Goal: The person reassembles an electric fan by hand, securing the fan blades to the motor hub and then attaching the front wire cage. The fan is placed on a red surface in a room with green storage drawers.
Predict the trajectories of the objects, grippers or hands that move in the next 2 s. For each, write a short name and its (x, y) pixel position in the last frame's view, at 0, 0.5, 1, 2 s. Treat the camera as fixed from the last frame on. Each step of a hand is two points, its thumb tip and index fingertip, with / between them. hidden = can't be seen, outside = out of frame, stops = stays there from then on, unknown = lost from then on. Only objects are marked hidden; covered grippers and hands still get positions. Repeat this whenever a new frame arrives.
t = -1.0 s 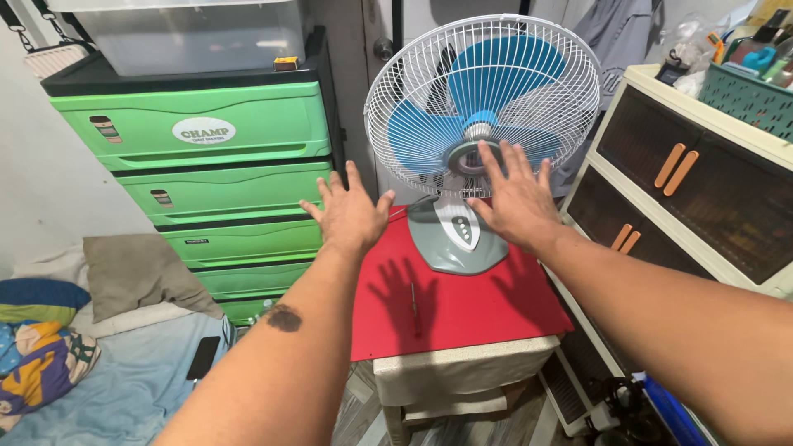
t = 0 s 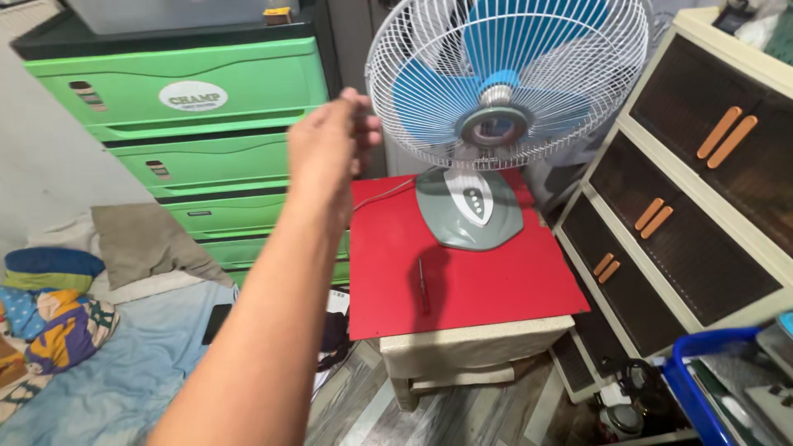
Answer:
left hand: (351, 99)/(367, 109) (316, 92)/(337, 100) (319, 92)/(341, 99) (333, 50)/(354, 59)

